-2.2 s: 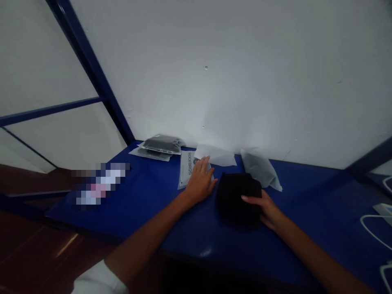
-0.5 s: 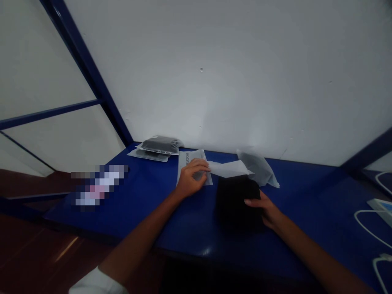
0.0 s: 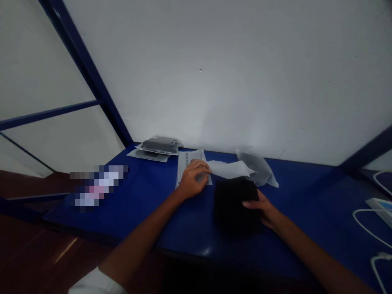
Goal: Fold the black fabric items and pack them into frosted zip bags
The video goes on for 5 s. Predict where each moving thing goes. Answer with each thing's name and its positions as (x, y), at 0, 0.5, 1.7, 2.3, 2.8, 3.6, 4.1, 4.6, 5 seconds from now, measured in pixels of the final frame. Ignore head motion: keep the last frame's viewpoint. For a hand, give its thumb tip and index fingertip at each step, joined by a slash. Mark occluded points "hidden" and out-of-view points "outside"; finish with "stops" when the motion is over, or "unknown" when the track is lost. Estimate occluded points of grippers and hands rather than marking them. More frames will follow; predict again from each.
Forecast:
black fabric item: (236, 206) (235, 207) (233, 212) (232, 212) (232, 215) (231, 209) (232, 210) (249, 218) (248, 194)
frosted zip bag with white label: (230, 169) (230, 171) (234, 173) (238, 174) (238, 174) (236, 171) (230, 167) (217, 177) (214, 179)
left hand: (207, 174)/(213, 174) (208, 174)/(214, 174) (208, 175)/(215, 176) (211, 179)/(217, 180) (212, 183)/(219, 184) (214, 186)/(219, 183) (211, 176)/(214, 173) (201, 166)/(204, 162) (199, 167)/(198, 162)
right hand: (243, 204)/(239, 189) (242, 206)/(238, 191) (240, 211)/(229, 185) (240, 212)/(228, 187) (240, 215)/(230, 195) (235, 205)/(233, 192) (239, 209)/(235, 193) (256, 216)/(242, 191) (248, 188)/(249, 182)

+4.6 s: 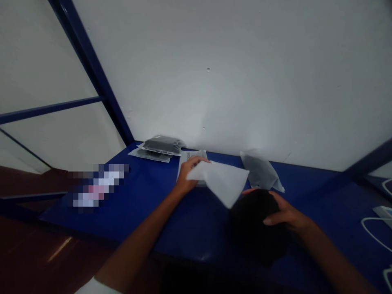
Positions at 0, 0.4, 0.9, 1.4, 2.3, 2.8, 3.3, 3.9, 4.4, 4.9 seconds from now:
black fabric item: (257, 225) (255, 199) (257, 192) (265, 180) (233, 195) (244, 185) (254, 177) (253, 183) (259, 183) (244, 188)
frosted zip bag with white label: (223, 180) (219, 182) (214, 169) (210, 161) (229, 163) (228, 177) (257, 171) (252, 178) (262, 181) (247, 188)
left hand: (206, 168)/(209, 164) (204, 169)/(203, 163) (219, 193)/(218, 191) (206, 175)/(214, 172) (223, 189)/(236, 175) (243, 207)/(268, 202) (225, 178)/(220, 169) (245, 205)/(241, 211) (245, 199)/(241, 209) (251, 205)/(242, 220)
right hand: (265, 223)/(249, 195) (255, 193)/(255, 186) (258, 187)/(260, 182) (267, 182)/(269, 175) (241, 202)/(235, 198) (243, 192)/(237, 186) (256, 186)/(253, 174) (258, 189)/(250, 185) (253, 192)/(246, 182) (244, 194)/(237, 180)

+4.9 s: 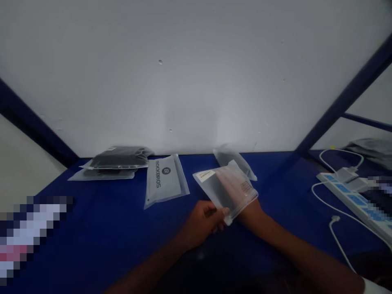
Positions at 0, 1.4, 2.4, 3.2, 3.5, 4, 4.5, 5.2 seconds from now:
black fabric item: (223, 191) (216, 187) (213, 186) (208, 180) (214, 188) (216, 194) stops
frosted zip bag with white label: (225, 189) (215, 187) (212, 186) (205, 179) (211, 188) (215, 194) stops
left hand: (231, 209)/(225, 226) (222, 201)/(215, 219) (219, 203)/(213, 224) (220, 213)/(215, 193) (211, 202)/(218, 200) (211, 208)/(218, 208) (199, 196)/(204, 197) (199, 192)/(202, 192)
right hand: (223, 197)/(214, 184) (225, 206)/(224, 210) (225, 200)/(226, 210) (231, 196)/(228, 197) (229, 199)/(224, 198) (229, 203)/(227, 203) (233, 194)/(232, 182) (231, 196)/(227, 182)

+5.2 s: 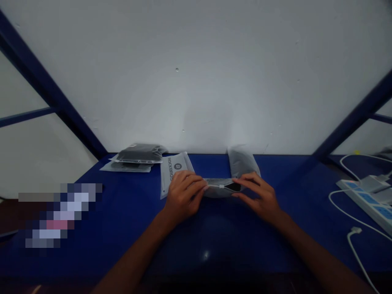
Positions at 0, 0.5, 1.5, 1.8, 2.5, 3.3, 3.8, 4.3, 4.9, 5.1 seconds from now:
black fabric item: (223, 188) (223, 188) (219, 188) (221, 189) (220, 189) (221, 188) (217, 190) (187, 183) (161, 177) (154, 180)
frosted zip bag with white label: (219, 188) (219, 188) (216, 188) (219, 188) (218, 188) (221, 188) (217, 189) (187, 183) (161, 178) (154, 181)
frosted zip bag: (243, 162) (243, 162) (243, 162) (243, 162) (243, 162) (243, 162) (243, 162) (243, 162) (241, 168) (232, 171)
black fabric item: (243, 163) (243, 163) (243, 163) (243, 163) (243, 163) (243, 163) (243, 163) (243, 163) (241, 167) (231, 171)
left hand: (206, 186)/(208, 187) (206, 187)/(208, 187) (220, 200)/(225, 200) (218, 200)/(223, 200) (221, 202)/(225, 202) (212, 196)/(218, 197) (202, 187)/(205, 188) unknown
right hand: (236, 193)/(233, 179) (236, 193)/(233, 179) (230, 202)/(225, 195) (233, 200)/(228, 199) (232, 200)/(229, 201) (236, 198)/(236, 200) (244, 195)/(246, 197) (246, 178)/(249, 166) (261, 167)/(256, 160) (251, 171)/(252, 161)

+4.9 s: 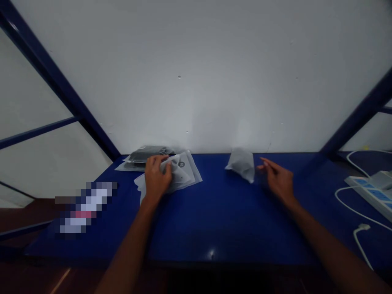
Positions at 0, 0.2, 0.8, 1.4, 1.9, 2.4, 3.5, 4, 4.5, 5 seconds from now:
black fabric item: (168, 175) (162, 177) (157, 178) stops
frosted zip bag with white label: (168, 176) (162, 178) (155, 178) stops
frosted zip bag: (241, 165) (232, 168) (227, 171) (230, 177) (230, 173) (223, 175) (216, 181) (221, 187) (219, 178) (216, 188)
black fabric item: (241, 165) (232, 168) (226, 171) (228, 179) (227, 175) (223, 175) (227, 187) (235, 188) (251, 179) hidden
left hand: (170, 163)/(170, 158) (196, 174)/(198, 166) (215, 189)/(227, 179) (221, 190)/(224, 175) (219, 195)/(221, 196) (204, 184)/(207, 187) (219, 197)/(223, 201) (207, 193)/(215, 178) (195, 187)/(208, 174) (218, 208)/(215, 170)
right hand: (262, 164)/(258, 158) (252, 168)/(253, 159) (241, 181)/(236, 164) (233, 189)/(225, 187) (226, 195)/(220, 195) (247, 181)/(247, 182) (235, 200)/(224, 177) (240, 195)/(235, 187) (273, 169)/(261, 172) unknown

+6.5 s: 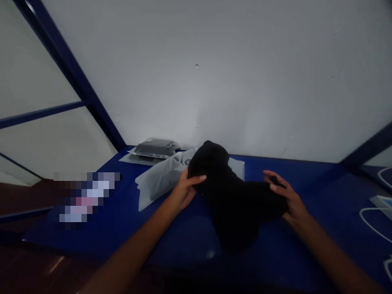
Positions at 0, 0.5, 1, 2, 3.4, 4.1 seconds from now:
black fabric item: (234, 200) (233, 203) (231, 203) (231, 207) (240, 188) (233, 203)
left hand: (206, 177)/(204, 159) (201, 182)/(202, 163) (197, 178)/(200, 164) (202, 191)/(197, 162) (190, 164)/(184, 158) (190, 188)/(195, 163)
right hand: (268, 185)/(264, 173) (264, 191)/(259, 178) (260, 194)/(256, 181) (267, 183)/(265, 175) (289, 167)/(295, 169) (264, 193)/(261, 173)

